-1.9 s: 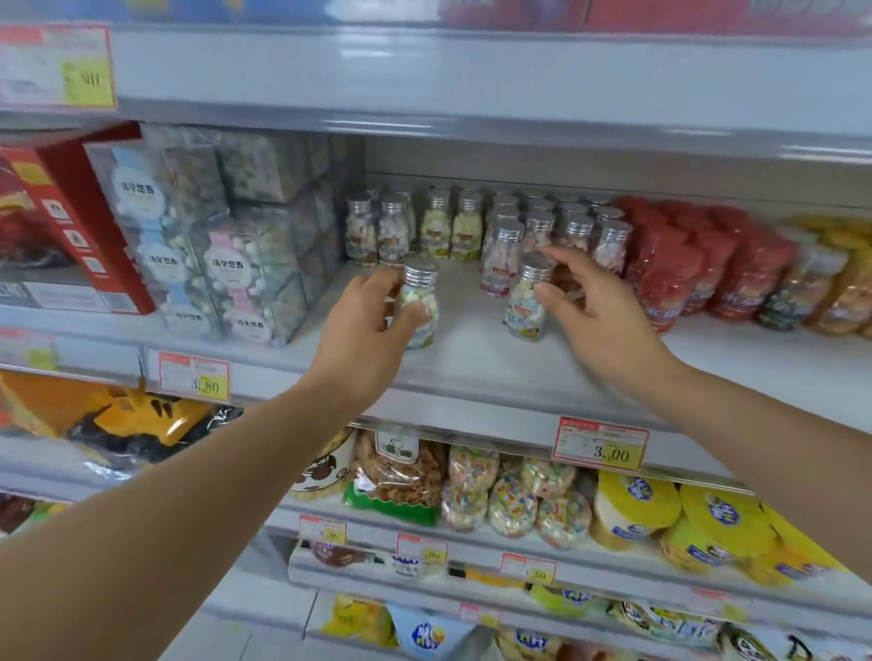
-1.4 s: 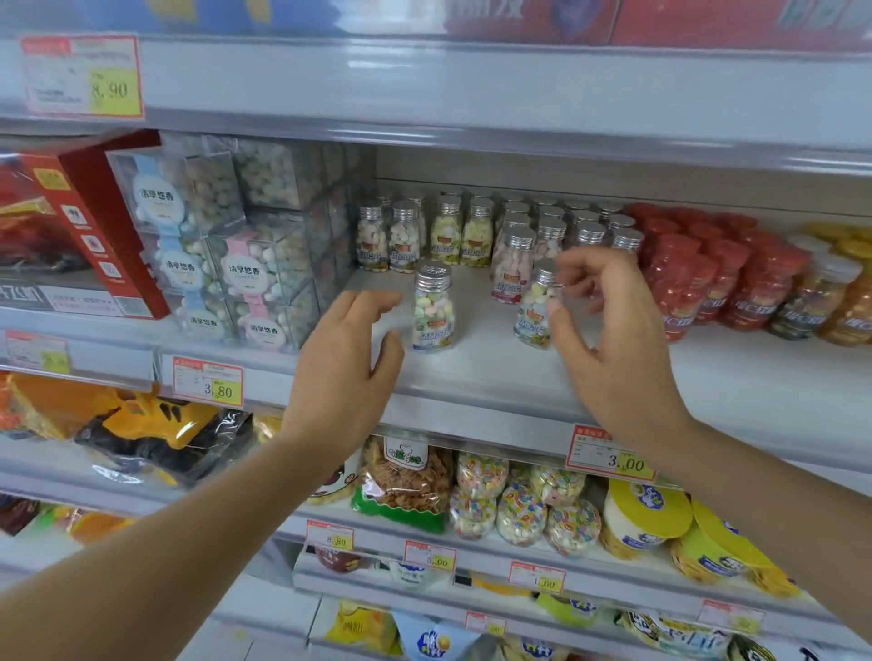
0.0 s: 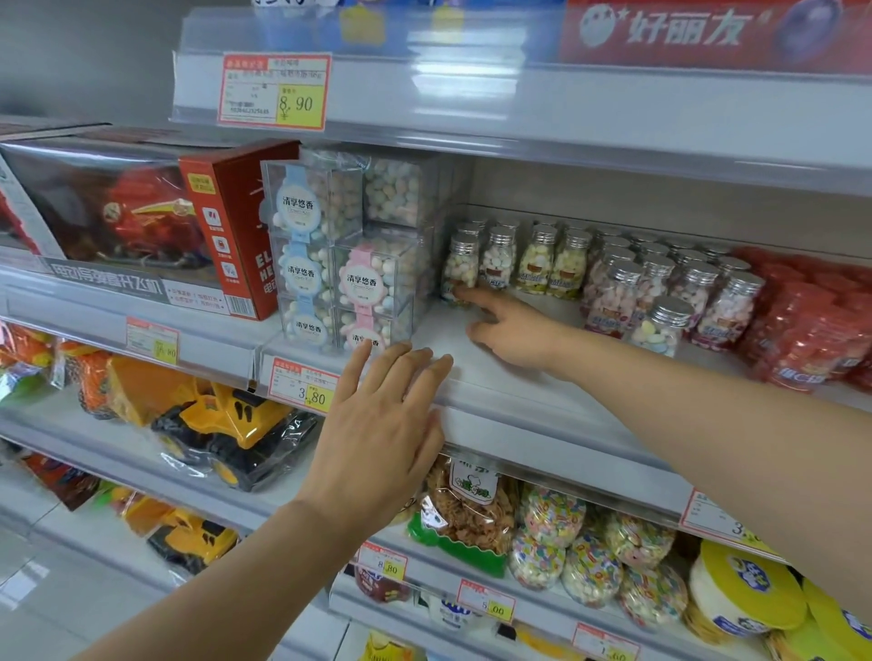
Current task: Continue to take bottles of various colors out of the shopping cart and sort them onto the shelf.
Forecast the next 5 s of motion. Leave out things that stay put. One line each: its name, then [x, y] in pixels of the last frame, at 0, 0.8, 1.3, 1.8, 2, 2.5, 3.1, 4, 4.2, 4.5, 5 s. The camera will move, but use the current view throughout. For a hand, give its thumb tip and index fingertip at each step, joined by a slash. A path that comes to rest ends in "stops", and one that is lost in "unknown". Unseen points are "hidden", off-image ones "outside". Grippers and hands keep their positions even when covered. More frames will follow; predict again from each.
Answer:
silver-capped pastel candy bottle: [659, 331] [658, 343] [545, 307] [517, 289] [499, 281] [497, 276] [512, 277] hidden hidden hidden hidden
left hand: [433, 410]/[440, 367] [506, 404]/[494, 382] [490, 394]/[479, 365] [482, 395]/[472, 369] [481, 396]/[467, 372] [482, 396]/[466, 371] [500, 416]/[494, 383] outside outside outside outside
right hand: [466, 323]/[450, 285] [654, 385]/[636, 363] [539, 349]/[521, 320] [529, 341]/[509, 317] [511, 335]/[490, 304] [502, 334]/[487, 299] [547, 337]/[522, 311] outside outside outside outside

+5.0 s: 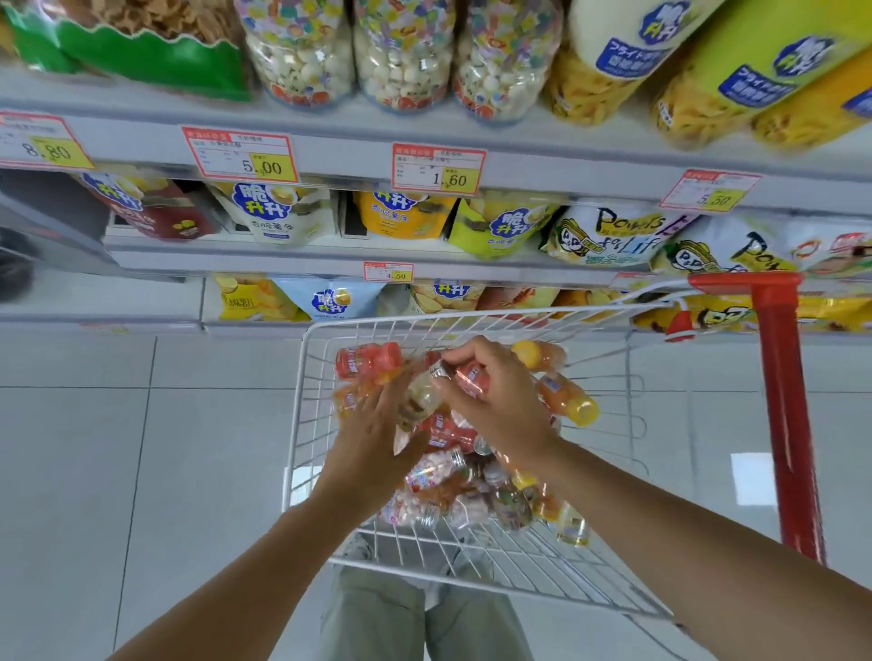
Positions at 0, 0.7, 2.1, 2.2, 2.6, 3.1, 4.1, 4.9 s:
silver-capped yellow candy bottle: [424, 394] [374, 420] [394, 432] [395, 431] [389, 437] [400, 428] hidden hidden
silver-capped yellow candy bottle: hidden [496, 368] [496, 368] [496, 368] [503, 376] [481, 392] hidden hidden
left hand: [426, 431]/[419, 370] [391, 435]/[373, 431] [410, 450]/[388, 452] [411, 450]/[390, 452] [407, 456]/[384, 448] [421, 445]/[397, 447] unknown
right hand: [436, 378]/[444, 364] [498, 462]/[493, 376] [478, 393]/[481, 366] [467, 388]/[473, 368] [472, 390]/[477, 375] [481, 406]/[473, 386] unknown

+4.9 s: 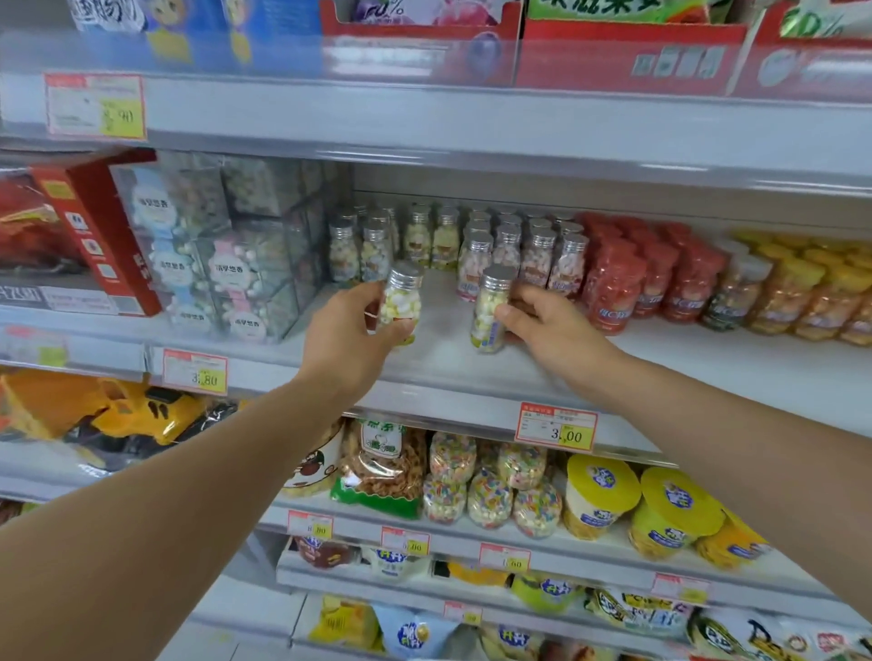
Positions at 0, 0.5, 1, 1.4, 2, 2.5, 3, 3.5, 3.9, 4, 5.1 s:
silver-capped yellow candy bottle: [399, 304] [393, 304] [393, 304] [377, 299] [363, 298] [384, 298] [432, 281] [441, 265] stops
silver-capped yellow candy bottle: [492, 309] [473, 303] [456, 300] [435, 281] [411, 254] stops
left hand: [411, 315]/[402, 309] [403, 318]/[385, 296] [393, 317]/[375, 304] [377, 310]/[359, 294] [359, 308]/[345, 293] [380, 308]/[366, 292] [378, 320]/[385, 313] [377, 326]/[390, 325] [377, 327]/[390, 326] [377, 326]/[390, 325] [378, 360]/[395, 353]
right hand: [499, 309]/[486, 300] [442, 323]/[479, 290] [463, 335]/[467, 327] [425, 321]/[423, 297] [408, 302]/[408, 274] [423, 310]/[416, 312] [428, 321]/[411, 299] [439, 311]/[434, 287] [439, 310]/[448, 296] [438, 309]/[444, 291] [436, 339]/[414, 340]

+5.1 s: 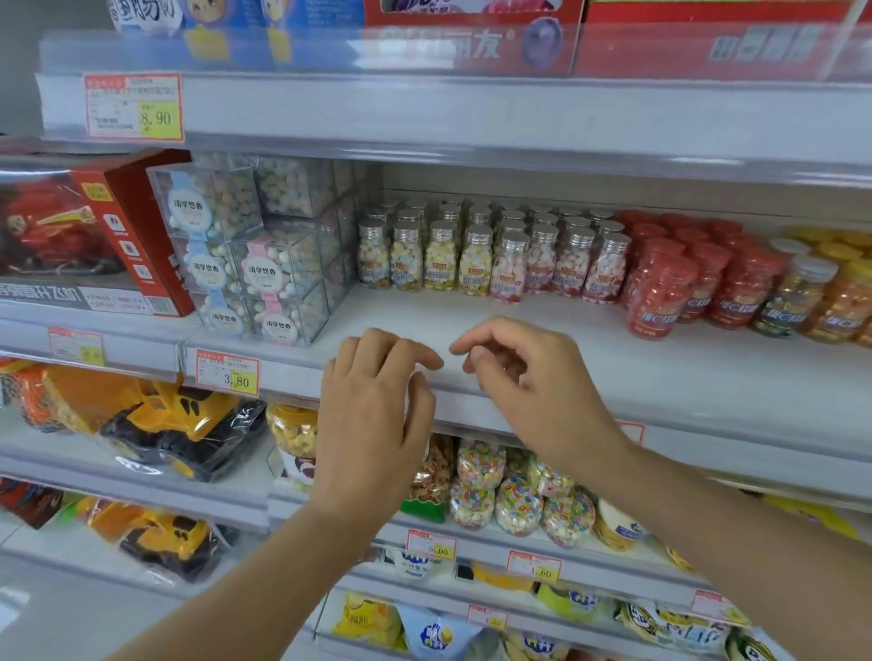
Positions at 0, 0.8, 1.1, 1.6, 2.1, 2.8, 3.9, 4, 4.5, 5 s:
yellow-capped orange gummy bottle: hidden outside outside outside outside [721, 549] outside outside outside outside
yellow-capped orange gummy bottle: hidden outside outside outside outside [814, 590] outside outside outside outside
left hand: [414, 367]/[430, 360] outside outside outside outside [730, 579]/[686, 538] outside/[857, 370] outside/[856, 369] outside outside
right hand: [473, 345]/[451, 346] outside outside outside outside [826, 585]/[820, 569] outside outside outside outside

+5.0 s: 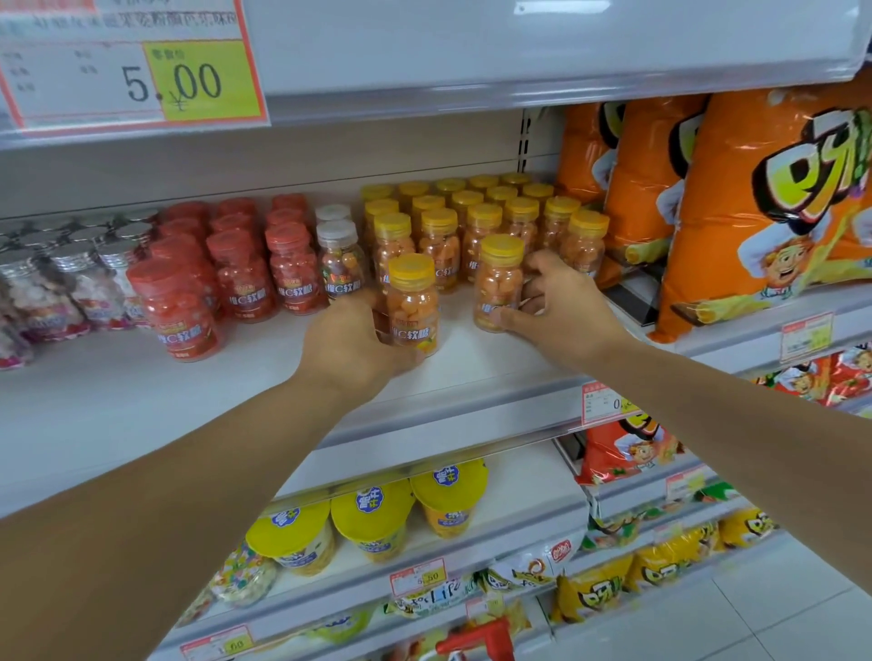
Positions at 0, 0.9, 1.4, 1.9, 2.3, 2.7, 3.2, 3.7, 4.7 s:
yellow-capped orange gummy bottle: [411, 305] [453, 289] [468, 279] [497, 266] stops
yellow-capped orange gummy bottle: [497, 282] [534, 267] [539, 257] stops
left hand: [444, 353]/[419, 320] [471, 314]/[420, 289] [475, 304]/[438, 279] [516, 290]/[476, 280] [514, 294]/[470, 283] [496, 305]/[465, 278] [269, 558]/[284, 529] outside outside
right hand: [487, 315]/[506, 277] [526, 317]/[507, 291] [535, 310]/[518, 284] [552, 311]/[530, 284] [552, 310]/[529, 279] [540, 304]/[520, 287] [373, 528]/[358, 529] outside outside

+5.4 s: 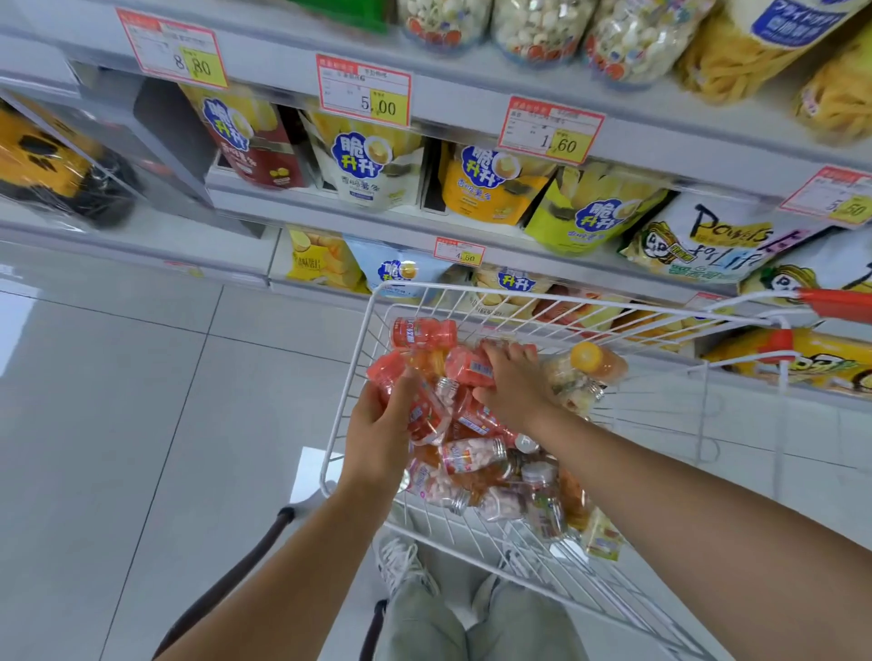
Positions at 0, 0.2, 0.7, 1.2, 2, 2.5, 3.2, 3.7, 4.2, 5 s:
red-capped red gummy bottle: [409, 395] [410, 395] [428, 296] hidden hidden hidden hidden hidden hidden hidden
red-capped red gummy bottle: [471, 365] [472, 369] [568, 264] hidden hidden hidden hidden hidden hidden hidden
left hand: [415, 369]/[423, 375] [415, 369]/[423, 375] [438, 257]/[454, 259] unknown
right hand: [476, 383]/[487, 342] [471, 381]/[491, 359] [539, 295]/[567, 230] unknown

